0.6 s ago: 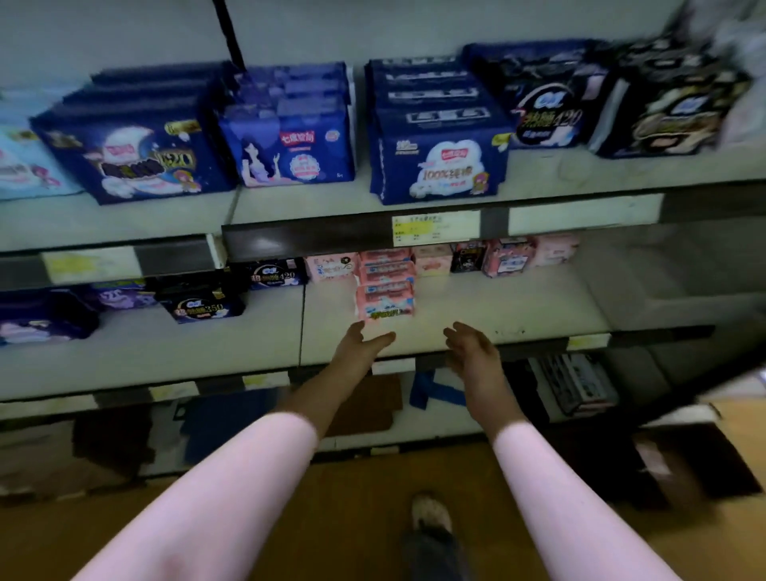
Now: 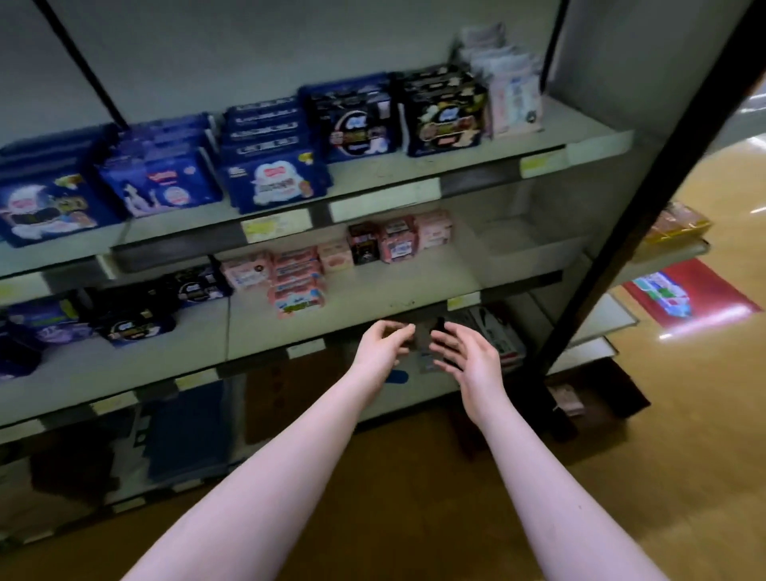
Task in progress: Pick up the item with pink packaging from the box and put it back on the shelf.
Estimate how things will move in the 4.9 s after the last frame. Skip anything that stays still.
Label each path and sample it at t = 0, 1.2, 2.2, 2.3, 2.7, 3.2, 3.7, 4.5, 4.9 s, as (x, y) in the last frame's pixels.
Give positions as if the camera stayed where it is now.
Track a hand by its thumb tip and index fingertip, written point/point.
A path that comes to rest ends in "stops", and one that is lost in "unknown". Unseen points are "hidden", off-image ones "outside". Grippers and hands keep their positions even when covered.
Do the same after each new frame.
pink and yellow boxy pad pack: (560, 397) (560, 397) (556, 396) (556, 396) (565, 397) (587, 397) (643, 364) (687, 314) (589, 340)
pink 100% cotton pad pack: (571, 401) (571, 401) (570, 401) (571, 402) (579, 398) (603, 396) (669, 370) (764, 329) (702, 312)
left hand: (412, 325)/(410, 330) (665, 323)/(661, 322) (578, 403)/(553, 398) (578, 403)/(551, 396) (582, 403)/(553, 397) (589, 398)/(570, 392) (646, 366)/(623, 355) (735, 304)/(670, 309) (603, 312)/(613, 316)
right hand: (455, 329)/(442, 327) (721, 339)/(708, 339) (581, 403)/(588, 403) (580, 407)/(588, 406) (583, 402)/(590, 398) (609, 399)/(614, 394) (679, 368)/(687, 364) outside (750, 305)/(707, 298)

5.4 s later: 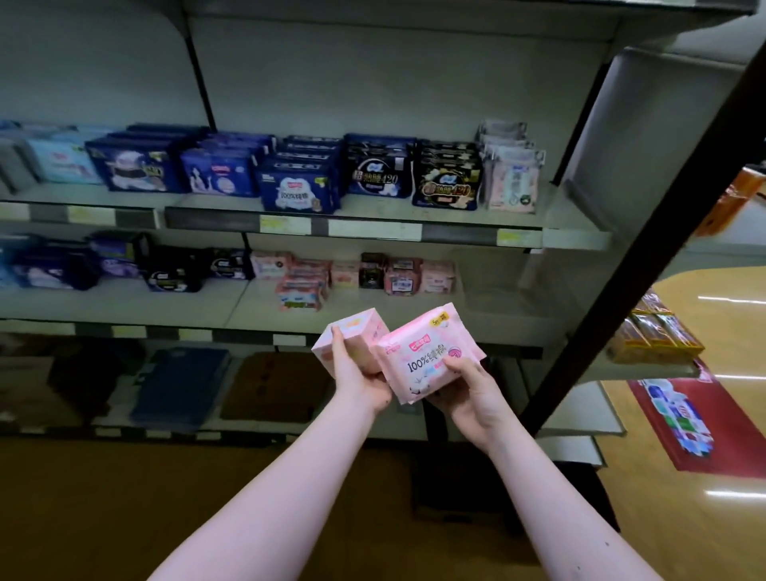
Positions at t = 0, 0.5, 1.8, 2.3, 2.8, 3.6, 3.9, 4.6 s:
pink and yellow boxy pad pack: (352, 341) (335, 310) (369, 294) (367, 291) (362, 289) (340, 293) (343, 283) (340, 280)
pink 100% cotton pad pack: (427, 352) (403, 322) (429, 295) (430, 287) stops
left hand: (341, 319)/(381, 336) (336, 289)/(346, 323) (374, 286)/(373, 299) (374, 283)/(370, 296) (370, 287)/(357, 292) (338, 310)/(330, 279) (339, 289)/(338, 278) (334, 284)/(323, 272)
right hand: (436, 361)/(430, 347) (415, 332)/(417, 334) (427, 291)/(426, 300) (430, 287)/(436, 293) (381, 287)/(380, 289) (357, 285)/(344, 292) (351, 295)/(355, 290) (350, 288)/(364, 281)

